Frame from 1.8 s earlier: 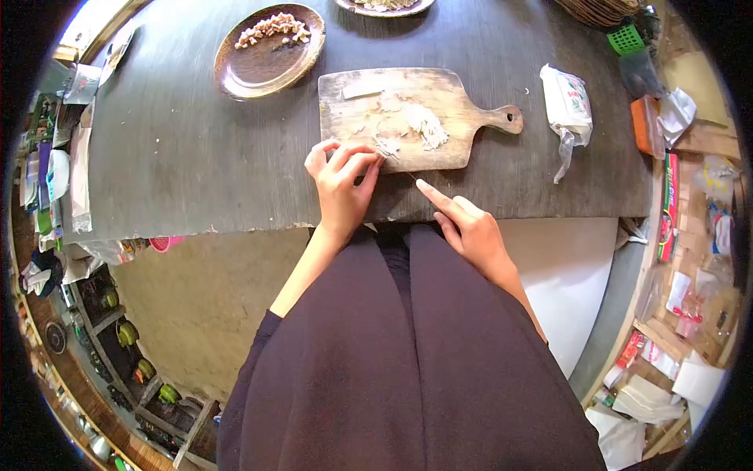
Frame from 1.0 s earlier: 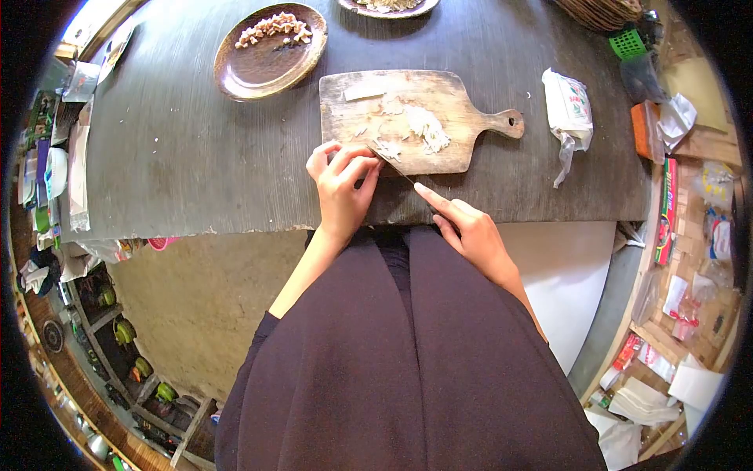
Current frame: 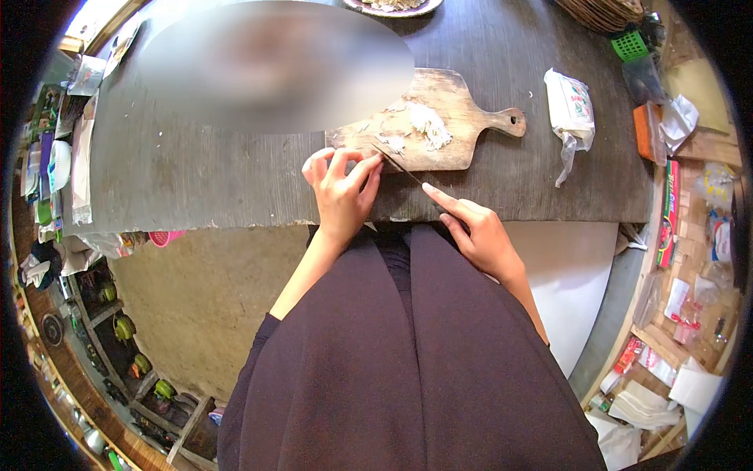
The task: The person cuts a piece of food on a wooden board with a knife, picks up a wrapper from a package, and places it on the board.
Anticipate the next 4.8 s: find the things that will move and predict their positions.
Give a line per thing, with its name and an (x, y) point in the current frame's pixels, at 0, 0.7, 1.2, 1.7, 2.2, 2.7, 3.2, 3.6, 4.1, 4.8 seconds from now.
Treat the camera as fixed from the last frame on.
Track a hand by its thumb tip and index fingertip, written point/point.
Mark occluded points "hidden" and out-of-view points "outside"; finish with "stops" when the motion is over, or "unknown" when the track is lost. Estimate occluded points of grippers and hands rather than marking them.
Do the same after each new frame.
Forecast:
kitchen knife with dark handle: (416, 180) (429, 169) (422, 164) (459, 154) (468, 147) (468, 104) stops
thin pale food slice: (368, 88) (368, 88) (368, 88) (368, 88) (364, 89) (359, 115) (428, 153) (423, 160) (420, 163) (430, 164)
shredded pale food piece: (389, 146) (393, 146) (404, 136) (439, 122) hidden hidden hidden hidden hidden hidden
left hand: (375, 169)/(377, 160) (376, 168)/(383, 155) (361, 154)/(358, 147) (360, 113)/(356, 90) (356, 97)/(352, 86) (368, 109)/(362, 108) (411, 159)/(411, 153) (405, 155)/(416, 140) (408, 167)/(412, 151) (415, 170)/(412, 152)
right hand: (446, 218)/(430, 185) (450, 210)/(441, 173) (447, 204)/(434, 169) (474, 192)/(471, 157) (476, 181)/(478, 143) (481, 140)/(487, 100) (451, 151)/(453, 146) (442, 156)/(440, 148) (435, 165)/(440, 156) (442, 165)/(450, 152)

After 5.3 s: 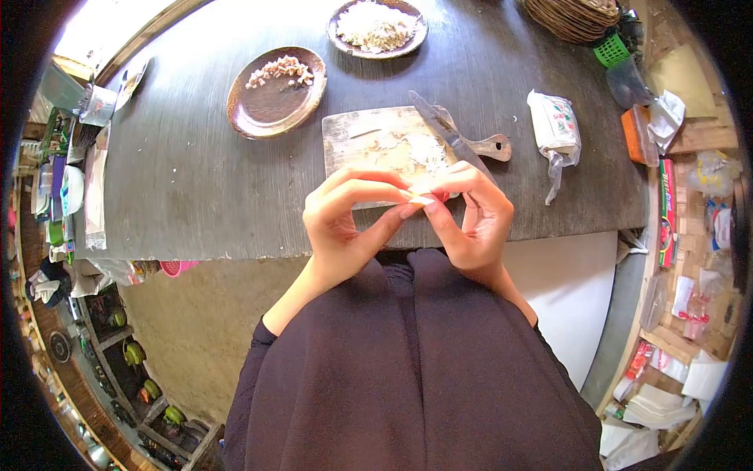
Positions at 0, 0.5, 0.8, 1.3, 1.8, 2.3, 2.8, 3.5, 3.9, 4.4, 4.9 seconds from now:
thin pale food slice: (419, 198) (420, 194) (419, 195) (426, 193) (423, 198) (420, 202) (420, 205) (413, 200) (409, 197) (409, 191) (408, 186)
left hand: (409, 207)/(401, 193) (404, 204)/(397, 190) (404, 203)/(399, 188) (412, 207)/(403, 190) (417, 216)/(403, 192) (412, 219)/(400, 198) (414, 221)/(400, 201) (408, 217)/(393, 199) (401, 212)/(387, 193) (402, 206)/(391, 180) (396, 193)/(379, 158)
right hand: (422, 198)/(427, 190) (422, 196)/(423, 183) (418, 201)/(424, 186) (432, 194)/(444, 185) (428, 204)/(443, 197) (428, 206)/(442, 197) (428, 209)/(441, 201) (421, 210)/(438, 198) (419, 206)/(442, 184) (420, 197)/(445, 172) (418, 190)/(443, 161)

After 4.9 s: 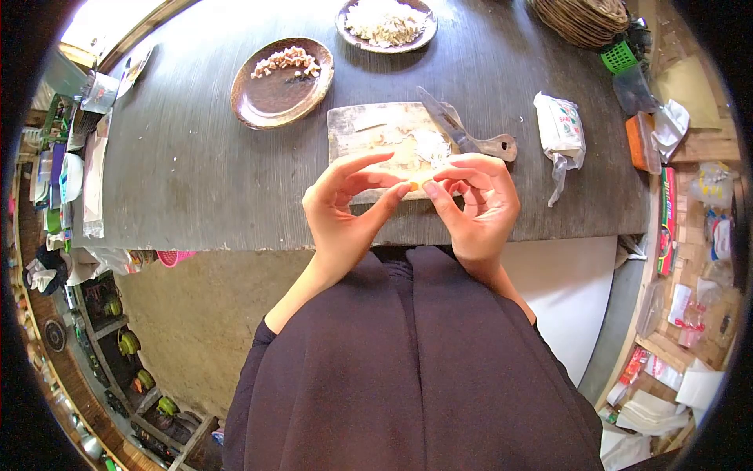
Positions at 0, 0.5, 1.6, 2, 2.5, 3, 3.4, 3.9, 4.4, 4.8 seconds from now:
kitchen knife with dark handle: (459, 134) (459, 134) (435, 194) (427, 193) (419, 190) (419, 192) (416, 190) stops
thin pale food slice: (416, 181) (404, 175) (389, 176) (390, 175) (386, 176) stops
left hand: (403, 188)/(388, 151) (395, 183)/(389, 158) (387, 185)/(384, 171) stops
right hand: (426, 185)/(452, 157) (416, 183)/(427, 156) (450, 225)/(447, 189) (450, 227)/(438, 191) (442, 228)/(429, 193) (441, 226)/(427, 194) (441, 225)/(424, 193) stops

